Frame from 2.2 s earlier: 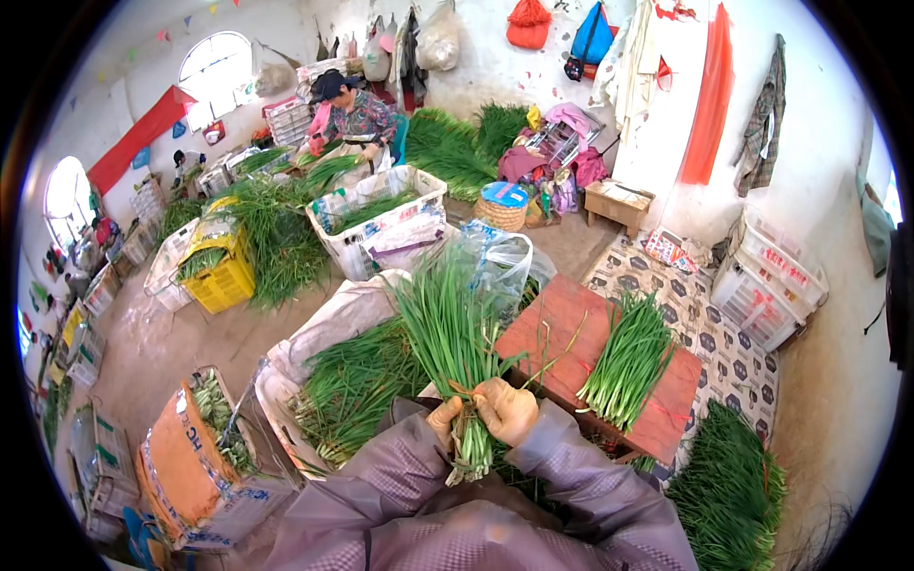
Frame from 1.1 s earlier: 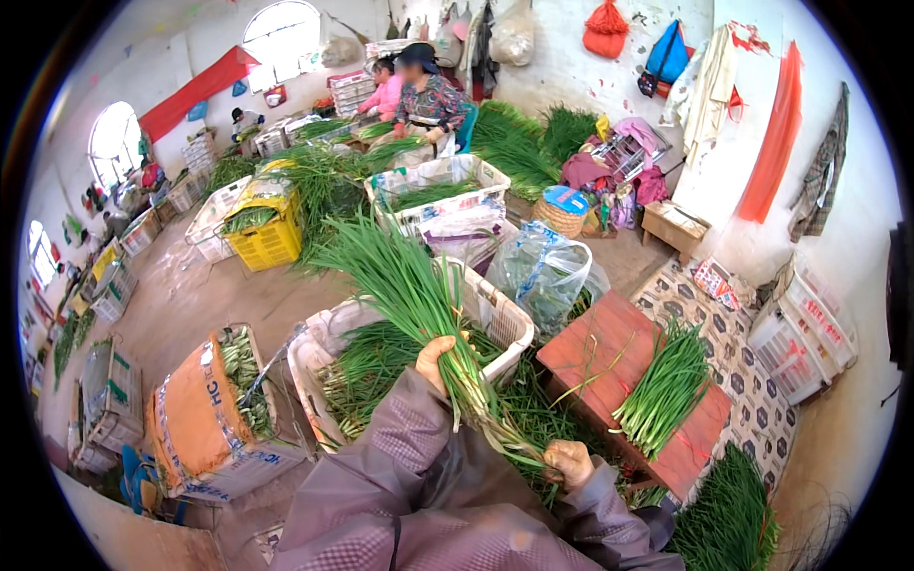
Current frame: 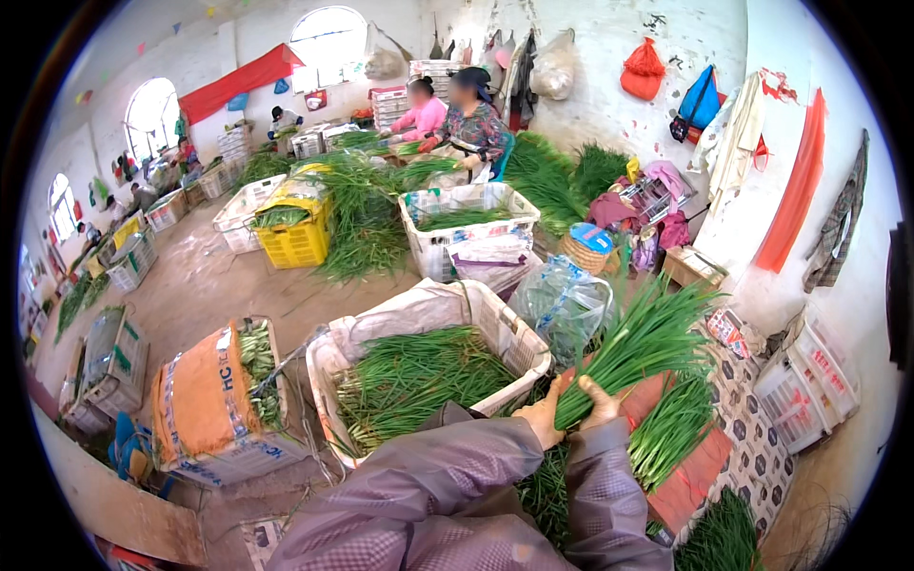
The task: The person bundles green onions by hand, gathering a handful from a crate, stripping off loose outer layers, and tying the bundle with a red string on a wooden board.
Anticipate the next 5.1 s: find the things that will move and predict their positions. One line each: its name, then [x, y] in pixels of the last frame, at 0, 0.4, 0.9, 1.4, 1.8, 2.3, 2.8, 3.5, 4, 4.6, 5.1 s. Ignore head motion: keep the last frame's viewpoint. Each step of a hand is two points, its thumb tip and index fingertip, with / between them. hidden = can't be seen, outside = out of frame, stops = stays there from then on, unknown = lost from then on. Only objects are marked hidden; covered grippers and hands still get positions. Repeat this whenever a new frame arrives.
bunch of green onions: [626, 357] [694, 309] [658, 359] [523, 370] [424, 390] [420, 398] [426, 412] [434, 415] [427, 407] stops
left hand: [570, 429]/[557, 376] [679, 369]/[675, 286] [644, 374]/[649, 349] [542, 357]/[548, 339] [404, 351]/[404, 340] [389, 355]/[389, 348] [393, 361]/[394, 354] [404, 366]/[415, 347] [376, 363]/[382, 360] stops
right hand: [581, 383]/[596, 367] [654, 342]/[669, 316] [639, 381]/[645, 359] [533, 454]/[522, 434] [539, 463]/[532, 466] [526, 446]/[524, 443] [522, 436]/[521, 429] [491, 453]/[483, 430] [617, 439]/[607, 437] [561, 442]/[548, 454] [518, 456]/[509, 457]

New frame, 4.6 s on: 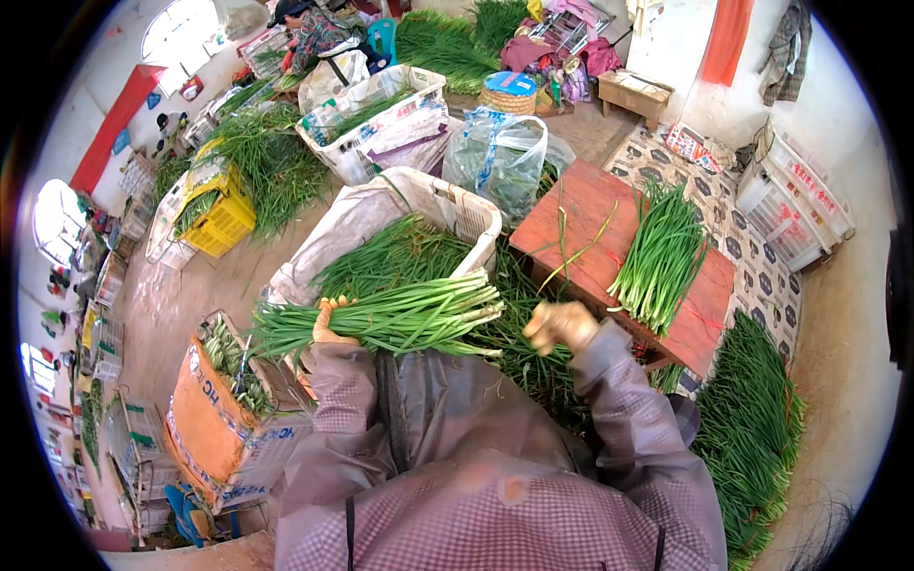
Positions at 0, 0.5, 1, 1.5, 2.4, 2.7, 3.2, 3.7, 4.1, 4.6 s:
bunch of green onions: [383, 320] [384, 317] [387, 315] [388, 317] [366, 342] [366, 344] [355, 341] [422, 320] [428, 318] [439, 320]
left hand: [323, 304]/[326, 301] [325, 304]/[327, 302] [334, 308]/[334, 305] [335, 308]/[337, 307] [302, 321]/[307, 330] [307, 326]/[311, 333] [291, 322]/[294, 323] [402, 264]/[414, 257] [406, 261]/[423, 247] [422, 260]/[434, 251]
right hand: [538, 308]/[530, 326] [497, 340]/[488, 344] [504, 314]/[492, 320] [620, 315]/[611, 314] [582, 357]/[585, 352] [533, 345]/[531, 317] [614, 282]/[611, 282] [458, 277]/[462, 269] [467, 312]/[466, 300] [470, 269]/[467, 264]

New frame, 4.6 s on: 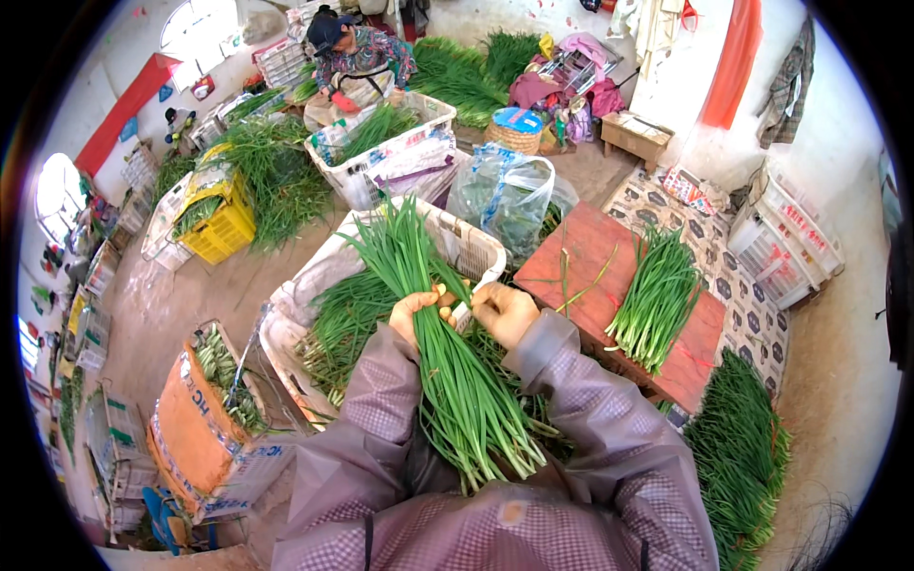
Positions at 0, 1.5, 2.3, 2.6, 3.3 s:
bunch of green onions: [446, 354] [460, 347] [463, 351] [466, 347] [454, 351]
left hand: [433, 295]/[444, 287] [460, 302]/[472, 305] [466, 305]/[475, 308] [468, 302]/[477, 306] [450, 290]/[453, 286]
right hand: [478, 306]/[475, 302] [480, 282]/[475, 301] [512, 320]/[512, 304] [514, 266]/[512, 264] [579, 267]/[571, 270]

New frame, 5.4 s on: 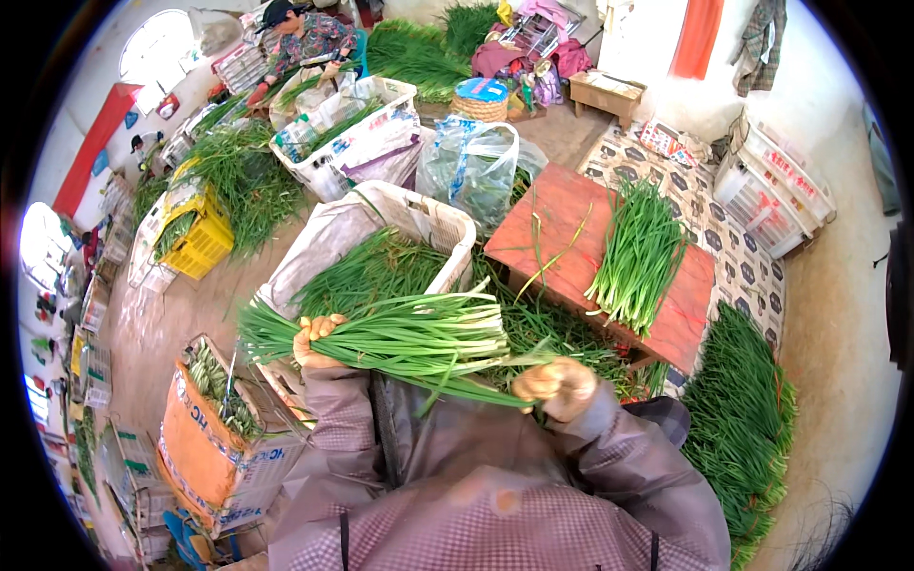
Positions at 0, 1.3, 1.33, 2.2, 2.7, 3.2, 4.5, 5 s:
bunch of green onions: [383, 337] [364, 343] [363, 343] [386, 330] [388, 328] [393, 326] [374, 350] [372, 350]
left hand: [301, 331]/[301, 329] [305, 327]/[304, 321] [305, 330]/[304, 323] [320, 325]/[320, 320] [324, 326]/[327, 324] [321, 327]/[328, 328] [304, 340]/[304, 335] [304, 339]/[303, 333]
right hand: [589, 361]/[582, 381] [478, 395]/[476, 394] [486, 400]/[485, 402] [490, 363]/[486, 327] [487, 405]/[486, 420] [497, 321]/[490, 311] [527, 334]/[524, 322] [472, 370]/[466, 368]

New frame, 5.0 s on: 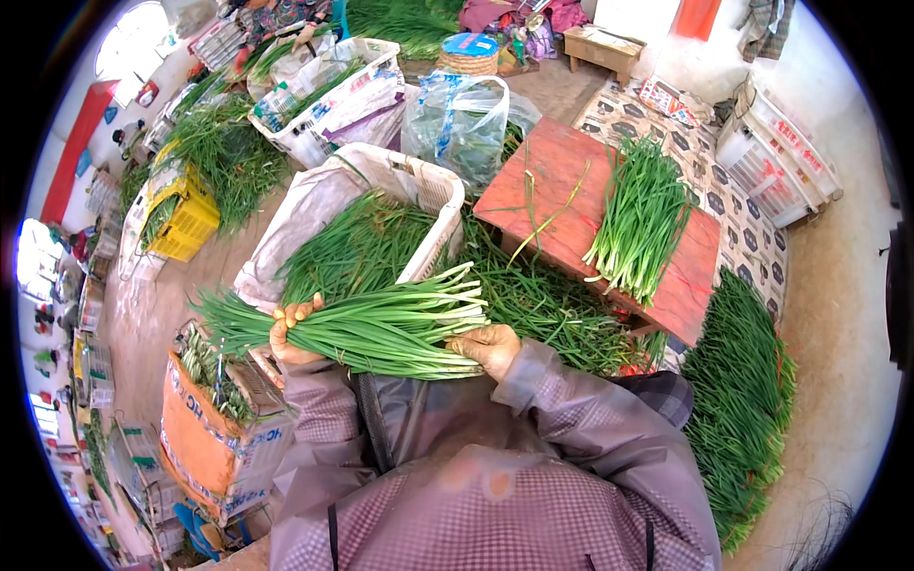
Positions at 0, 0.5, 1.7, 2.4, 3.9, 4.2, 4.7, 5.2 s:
bunch of green onions: [354, 328] [358, 328] [347, 351] [348, 356] [359, 329] [363, 331] [360, 329] [361, 338]
left hand: [283, 323]/[281, 316] [285, 322]/[284, 317] [263, 345]/[266, 344] [269, 346]/[271, 343] [278, 317]/[280, 315] [281, 316]/[289, 322] [282, 315]/[287, 318] [287, 322]/[286, 314]
right hand: [461, 344]/[455, 342] [459, 337]/[459, 301] [467, 323]/[458, 322] [470, 327]/[463, 322] [524, 284]/[519, 297] [481, 291]/[475, 297] [465, 324]/[459, 314] [467, 348]/[445, 333]

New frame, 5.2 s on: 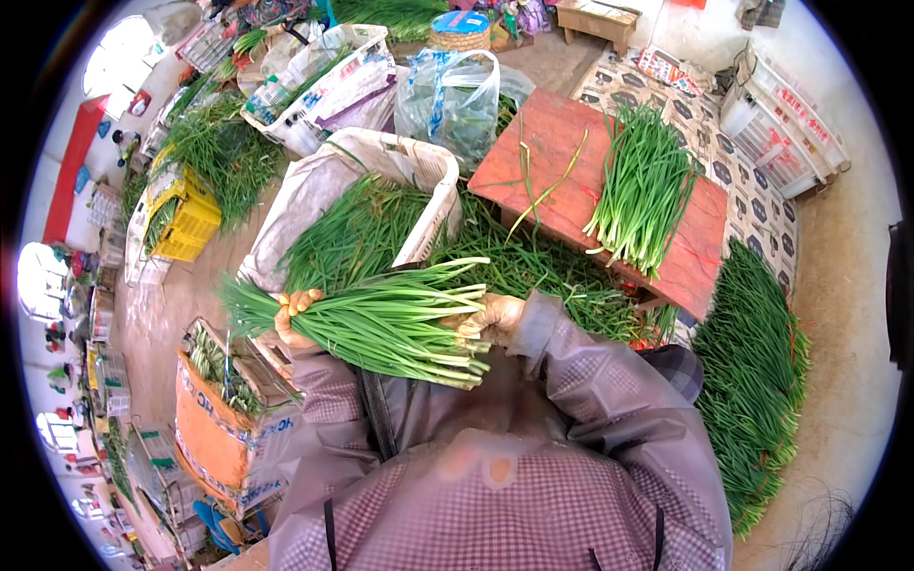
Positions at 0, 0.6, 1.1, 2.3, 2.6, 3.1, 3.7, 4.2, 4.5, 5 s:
bunch of green onions: [360, 323] [363, 319] [361, 316] [370, 299] [367, 291] [370, 289] [374, 322] [438, 374] [455, 376] [406, 407]
left hand: [285, 311]/[284, 303] [286, 313]/[285, 307] [285, 312]/[283, 306] [299, 292]/[301, 292] [294, 296]/[297, 299] [296, 295]/[300, 301] [323, 346]/[320, 337] [412, 430]/[420, 430] [417, 427]/[451, 429] [387, 455]/[413, 453]
right hand: [464, 328]/[442, 313] [512, 318]/[509, 324] [462, 319]/[456, 308] [517, 325]/[510, 289] [528, 254]/[518, 258] [470, 280]/[461, 237] [532, 258]/[508, 239] [622, 277]/[611, 263] [644, 273]/[635, 272] [541, 295]/[533, 302]

